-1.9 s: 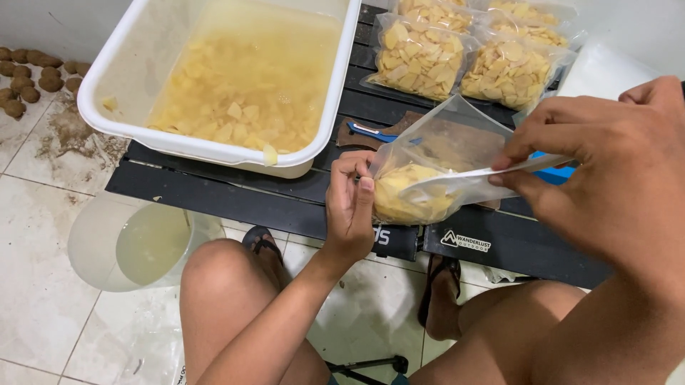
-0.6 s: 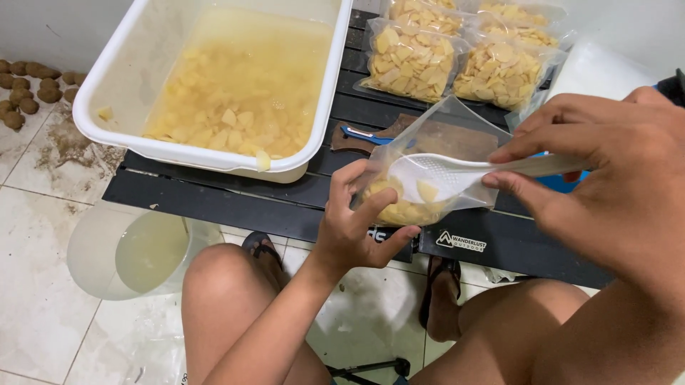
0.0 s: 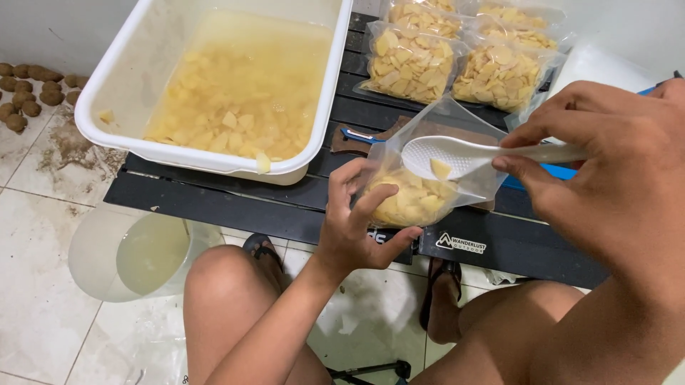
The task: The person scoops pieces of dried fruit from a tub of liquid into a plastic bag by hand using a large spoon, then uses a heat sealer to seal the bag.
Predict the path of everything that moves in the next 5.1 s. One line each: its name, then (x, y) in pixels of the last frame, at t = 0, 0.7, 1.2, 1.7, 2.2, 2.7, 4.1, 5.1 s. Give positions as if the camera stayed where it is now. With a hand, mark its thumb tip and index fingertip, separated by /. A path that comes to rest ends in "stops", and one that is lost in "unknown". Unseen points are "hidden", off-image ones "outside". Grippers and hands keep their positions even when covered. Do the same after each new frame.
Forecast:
large white plastic spoon: (487, 157) (461, 170) (470, 166) (471, 182) (463, 186) (445, 174) (430, 174) (266, 194)
left hand: (421, 228)/(393, 188) (435, 235)/(409, 193) (430, 231)/(400, 201) (429, 230)/(399, 194) (412, 227)/(399, 168) (402, 218)/(389, 176) (398, 212)/(390, 175) (389, 207)/(384, 216)
right hand: (523, 166)/(520, 154) (484, 175)/(490, 163) (505, 173)/(503, 148) (502, 186)/(507, 174) (494, 187)/(503, 179) (481, 174)/(481, 168) (482, 162)/(467, 171) (331, 197)/(324, 185)

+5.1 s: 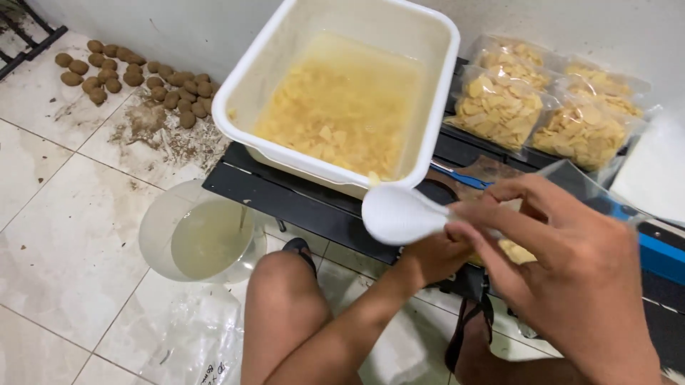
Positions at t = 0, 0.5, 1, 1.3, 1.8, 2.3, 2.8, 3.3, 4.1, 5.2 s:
clear plastic bag of yellow slices: (524, 230) (485, 233) (520, 222) (509, 228) (520, 229) (554, 250) (600, 217) (550, 168) (533, 135) (504, 109)
large white plastic spoon: (433, 218) (429, 165) (510, 198) (544, 212) (533, 216) stops
left hand: (479, 242)/(462, 249) (490, 236)/(479, 231) (489, 221)/(489, 213) (472, 210)/(468, 216) (477, 208)/(474, 222) (510, 221)/(503, 227) (555, 229)/(556, 203) (490, 153)/(517, 155) (486, 149)/(497, 136) (427, 115)/(481, 82)
right hand: (469, 228)/(465, 216) (477, 176)/(478, 167) outside (559, 235)/(564, 226) (555, 247)/(557, 225) (638, 252)/(606, 264) outside/(682, 207) (648, 92)/(626, 116) (538, 96)/(560, 84) (470, 46)/(498, 28)

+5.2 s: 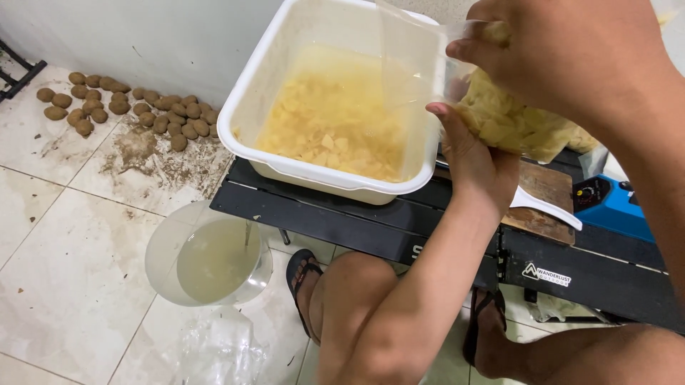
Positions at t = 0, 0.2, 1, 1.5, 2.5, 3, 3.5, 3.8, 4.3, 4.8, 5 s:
clear plastic bag of yellow slices: (501, 102) (500, 103) (497, 106) (503, 108) (513, 90) (535, 78) (521, 85) (521, 91) (514, 99) (506, 107) (512, 106)
left hand: (429, 112)/(475, 78) (425, 110)/(464, 75) (427, 107)/(471, 84) (435, 104)/(476, 96) (430, 100)/(456, 73) (478, 96)/(492, 87) (454, 102)/(484, 95) (434, 99)/(475, 79) (445, 100)/(476, 86) (440, 106)/(474, 91) (444, 106)/(474, 91)
right hand: (466, 44)/(491, 26) (455, 43)/(476, 26) (445, 50)/(462, 34) (460, 52)/(488, 39) (482, 54)/(511, 29) (488, 43)/(514, 23) (472, 55)/(493, 19) (473, 68)/(495, 21) (470, 80)/(486, 33) (459, 94)/(455, 34) (467, 95)/(483, 32)

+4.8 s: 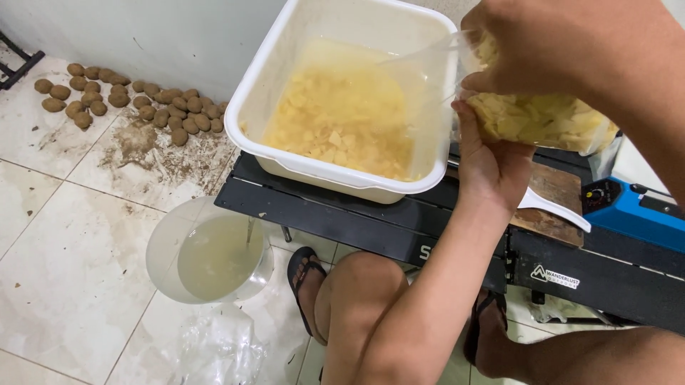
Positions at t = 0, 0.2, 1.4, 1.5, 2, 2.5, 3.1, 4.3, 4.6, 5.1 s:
clear plastic bag of yellow slices: (524, 105) (531, 104) (552, 128) (547, 138) (567, 219) (547, 217) (598, 226) outside outside outside
left hand: (454, 103)/(490, 88) (459, 103)/(490, 88) (466, 82)/(458, 62) (496, 79)/(502, 65) (541, 167)/(555, 171) (528, 208)/(512, 196) (561, 199)/(544, 213) (577, 306)/(604, 274) (574, 298)/(590, 272) (570, 295)/(590, 272)
right hand: (476, 91)/(473, 28) (485, 93)/(503, 25) (545, 83)/(571, 59) (560, 99)/(584, 97) (608, 214)/(584, 230) (610, 229)/(581, 228) outside/(638, 244) outside outside outside

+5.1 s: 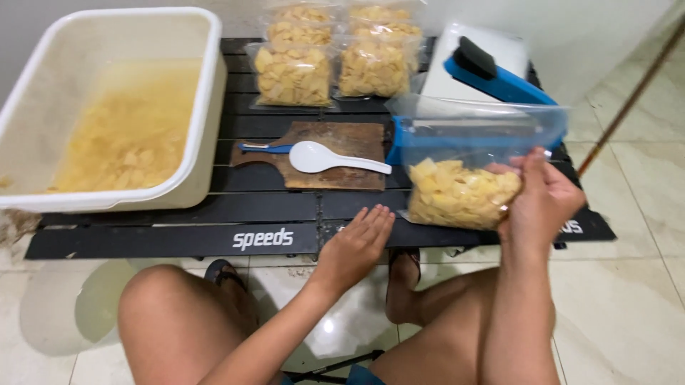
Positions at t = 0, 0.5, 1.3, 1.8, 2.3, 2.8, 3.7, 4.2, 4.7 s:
clear plastic bag of yellow slices: (469, 171) (468, 153) (454, 141) (459, 147) (459, 161) (450, 172) (442, 171) (438, 167) (429, 176)
left hand: (380, 238)/(390, 213) (416, 245)/(427, 221) (484, 249)/(482, 235) (483, 250)/(477, 251) (429, 342)/(433, 335) (415, 176)/(414, 168) (379, 151)/(379, 133) (343, 188)/(329, 143) (354, 160)/(352, 150)
right hand: (537, 150)/(516, 162) (537, 128)/(514, 143) (524, 103)/(504, 123) (528, 117)/(505, 132) (519, 134)/(502, 148) (510, 142)/(494, 154) (503, 146)/(483, 161) (503, 141)/(486, 155) (494, 149)/(475, 162)

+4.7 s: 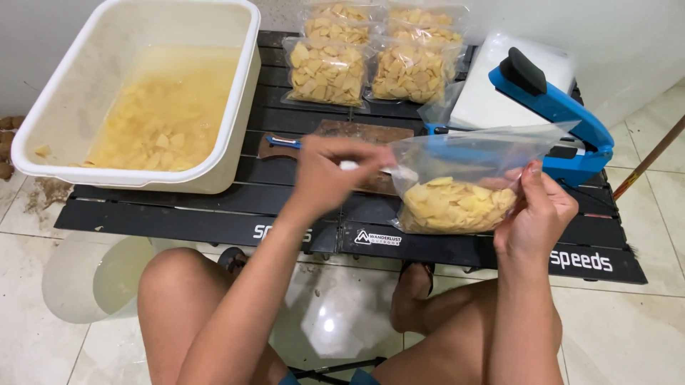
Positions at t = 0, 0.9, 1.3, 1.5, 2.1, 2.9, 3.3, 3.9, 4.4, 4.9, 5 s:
clear plastic bag of yellow slices: (462, 185) (470, 187) (477, 186) (480, 186) (473, 187) (464, 181) (475, 181) (471, 180) stops
large white plastic spoon: (369, 167) (369, 167) (369, 167) (354, 156) (335, 143) (299, 116) stops
left hand: (389, 162)/(389, 152) (199, 319)/(141, 334) (362, 201)/(354, 177) (387, 190)/(389, 172) (330, 71)/(331, 82) (430, 182)/(426, 174) (441, 160)/(433, 139) (332, 113)/(354, 102) (466, 207)/(446, 183) (462, 194)/(448, 175) (461, 196)/(448, 178)
right hand: (536, 163)/(514, 175) (544, 165)/(523, 172) (548, 166)/(531, 177) (553, 166)/(537, 175) (546, 164)/(528, 181) (540, 153)/(515, 162) (558, 166)/(541, 161) (557, 159)/(551, 158) (480, 191)/(491, 154) (489, 169)/(494, 162) (485, 177)/(494, 167)

